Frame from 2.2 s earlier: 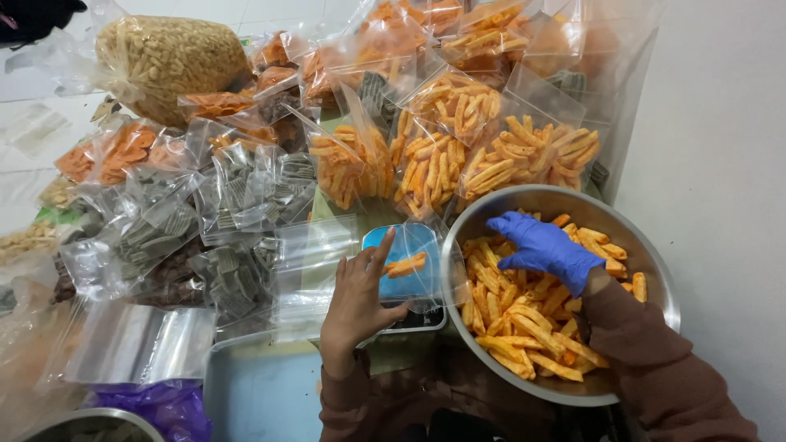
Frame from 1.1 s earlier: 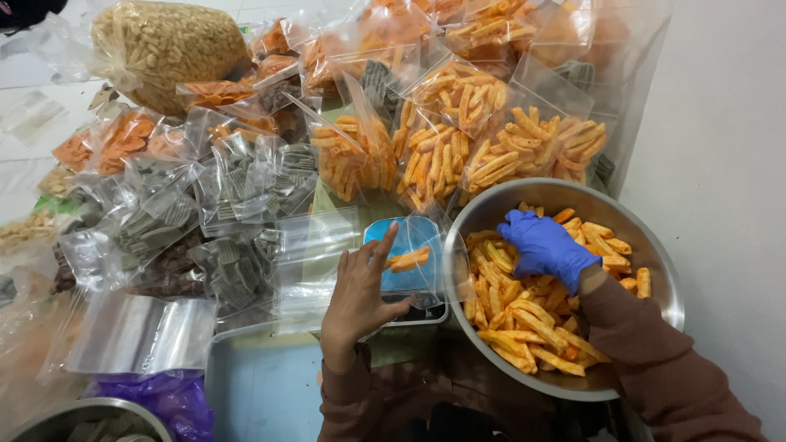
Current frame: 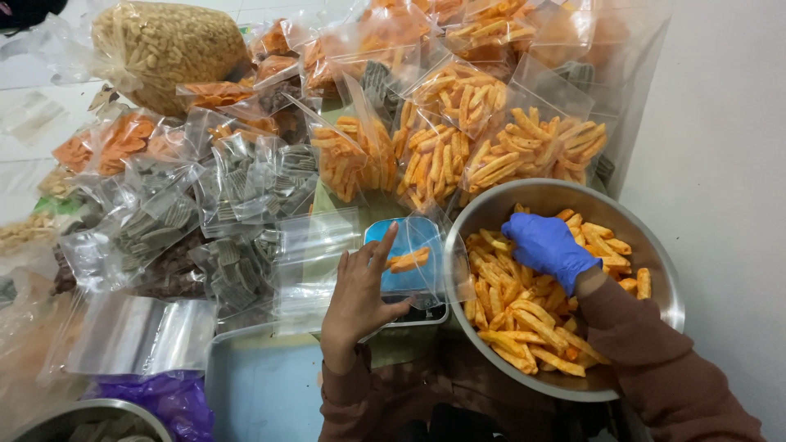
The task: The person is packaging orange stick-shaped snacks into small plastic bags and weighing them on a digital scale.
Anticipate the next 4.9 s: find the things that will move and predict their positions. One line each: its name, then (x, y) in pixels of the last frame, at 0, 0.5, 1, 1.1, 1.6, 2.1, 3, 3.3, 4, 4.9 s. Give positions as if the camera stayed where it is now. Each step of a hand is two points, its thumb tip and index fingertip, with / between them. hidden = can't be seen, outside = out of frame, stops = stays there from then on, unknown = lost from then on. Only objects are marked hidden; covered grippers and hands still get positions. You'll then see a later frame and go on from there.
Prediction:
left hand: (412, 304)/(394, 224) (411, 305)/(394, 224) (410, 305)/(392, 225) (410, 305)/(392, 225) (411, 305)/(393, 225) (409, 304)/(389, 224) (409, 305)/(389, 224) (408, 305)/(388, 224) (408, 304)/(388, 224) (409, 289)/(385, 213)
right hand: (512, 256)/(510, 239) (515, 258)/(508, 245) (516, 252)/(511, 242) (516, 251)/(512, 241) (509, 249)/(512, 236) (522, 248)/(520, 225) (525, 247)/(528, 228) (532, 244)/(527, 229) (547, 236)/(543, 226) (516, 227)/(517, 194)

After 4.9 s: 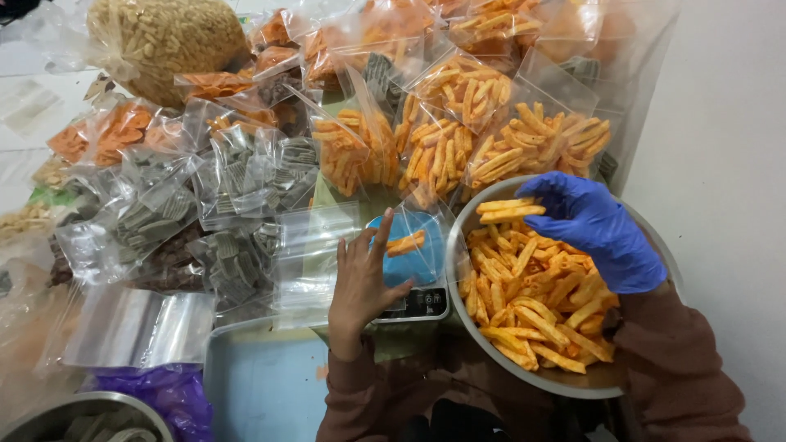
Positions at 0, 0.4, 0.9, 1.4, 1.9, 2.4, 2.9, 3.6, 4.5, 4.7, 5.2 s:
clear plastic zip bag: (415, 246) (418, 246) (430, 257) (432, 257) (430, 252) (399, 230) (412, 237) (413, 237) (412, 238) (401, 234) (403, 231)
bunch of orange snack sticks: (510, 210) (481, 230) (450, 264) (438, 263) (431, 255) hidden hidden hidden hidden hidden hidden
left hand: (411, 285)/(388, 209) (416, 286)/(395, 210) (427, 295)/(435, 226) (432, 292)/(440, 229) (433, 286)/(437, 226) (405, 267)/(340, 210) (413, 272)/(376, 212) (415, 274)/(378, 212) (412, 275)/(375, 212) (401, 272)/(360, 211) (399, 271)/(353, 211)
right hand: (521, 224)/(522, 191) (489, 244)/(488, 210) (458, 276)/(453, 248) (458, 270)/(455, 252) (455, 268)/(453, 254) (490, 210)/(494, 198) (491, 230)/(492, 216) (494, 238)/(492, 220) (495, 237)/(493, 217) (520, 220)/(519, 199) (523, 233)/(521, 215)

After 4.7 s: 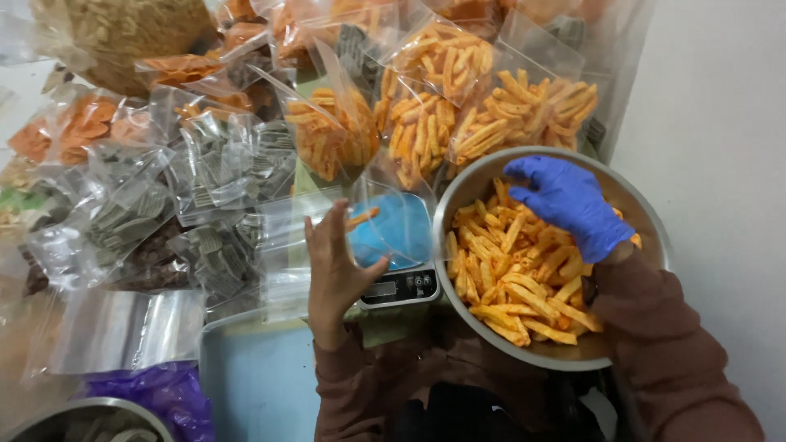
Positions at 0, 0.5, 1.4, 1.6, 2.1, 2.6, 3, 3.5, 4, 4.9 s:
left hand: (388, 258)/(337, 199) (385, 257)/(330, 200) (382, 260)/(331, 200) (383, 260)/(331, 201) (384, 258)/(334, 199) (382, 259)/(331, 199) (383, 259)/(329, 200) (392, 263)/(346, 200) (399, 262)/(355, 197) (396, 261)/(357, 203)
right hand: (507, 196)/(505, 174) (511, 209)/(509, 190) (575, 254)/(566, 211) (600, 271)/(585, 215) (528, 233)/(523, 197) (524, 242)/(530, 223) (517, 264)/(519, 231) (507, 270)/(519, 242) (503, 273)/(506, 237) (534, 261)/(519, 227)

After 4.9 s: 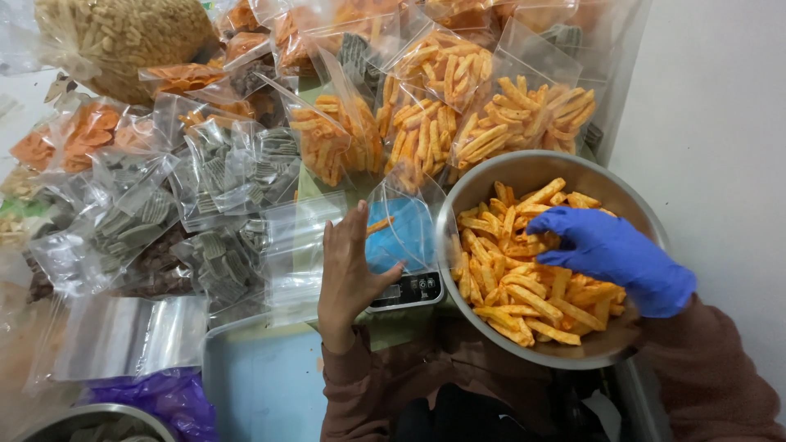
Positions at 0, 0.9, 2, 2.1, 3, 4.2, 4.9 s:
clear plastic zip bag: (400, 226) (416, 234) (426, 236) (426, 236) (427, 235) (433, 224) (445, 233)
bunch of orange snack sticks: (536, 239) (456, 228) (454, 231) (451, 231) (438, 236) hidden hidden
left hand: (402, 264)/(365, 206) (416, 268)/(400, 211) (427, 269)/(420, 214) (426, 269)/(419, 213) (429, 270)/(421, 215) (402, 293)/(362, 198) (424, 286)/(420, 206)
right hand: (537, 262)/(522, 229) (466, 245)/(464, 211) (477, 239)/(477, 221) (474, 234)/(475, 218) (480, 246)/(478, 221) (481, 213)/(466, 206) (488, 211)/(469, 208)

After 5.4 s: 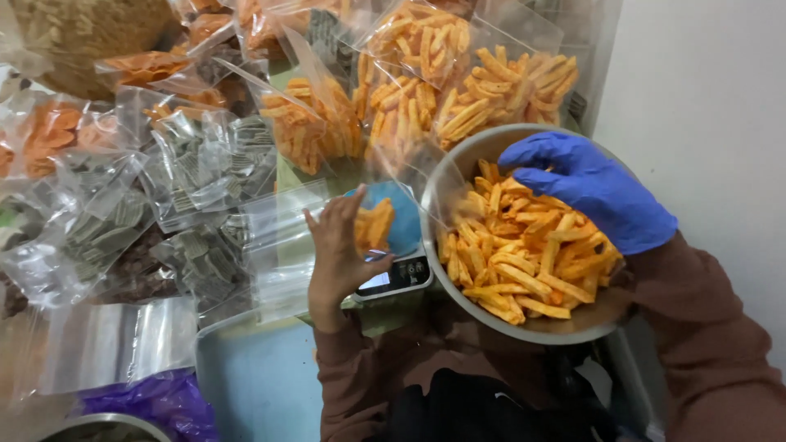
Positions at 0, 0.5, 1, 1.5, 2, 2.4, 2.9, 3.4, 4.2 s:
clear plastic zip bag: (402, 206) (399, 207) (406, 206) (418, 212) (420, 211) stops
bunch of orange snack sticks: hidden hidden (524, 182) (494, 160) (483, 173) (482, 171) (484, 166) (462, 183) (467, 188)
left hand: (390, 258)/(364, 191) (388, 262)/(358, 191) (393, 263)/(366, 190) (399, 267)/(376, 191) (401, 266)/(381, 193) (402, 265)/(379, 194) (401, 266)/(380, 194) (400, 266)/(378, 194) (406, 264)/(388, 190)
right hand: (513, 179)/(499, 161) (535, 201)/(523, 163) (526, 199)/(520, 170) (501, 184)/(504, 136) (493, 185)/(478, 147) (490, 187)/(479, 141) (495, 173)/(485, 153) (465, 199)/(462, 159) (476, 209)/(469, 162)

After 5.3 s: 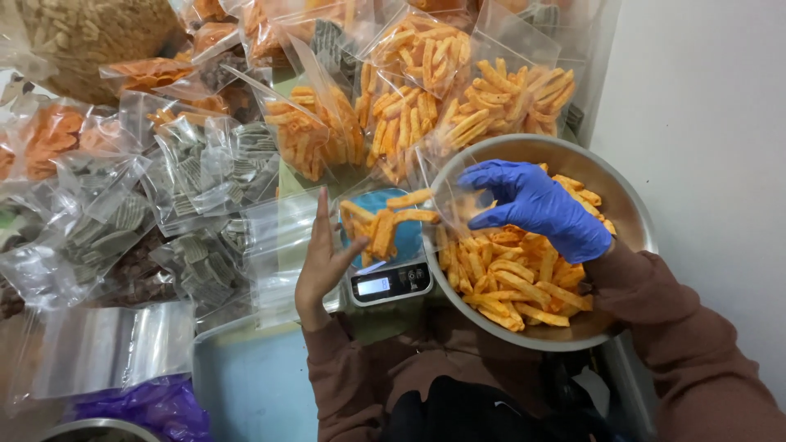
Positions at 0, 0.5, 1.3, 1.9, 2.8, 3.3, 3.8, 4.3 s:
clear plastic zip bag: (418, 211) (431, 222) (443, 240) (454, 233) (410, 212) stops
bunch of orange snack sticks: (414, 206) (426, 236) (421, 264) (431, 256) (387, 234) stops
left hand: (369, 232)/(320, 185) (411, 278)/(363, 190) (429, 307)/(411, 203) (431, 297)/(400, 197) (385, 267)/(347, 194) (386, 269)/(350, 194) (387, 267)/(350, 193) (391, 265)/(353, 196)
right hand: (469, 231)/(464, 188) (460, 254)/(446, 195) (457, 264)/(444, 205) (466, 255)/(456, 194) (541, 192)/(531, 165) (548, 199)/(543, 168) (558, 208)/(570, 188) (556, 211)/(564, 188)

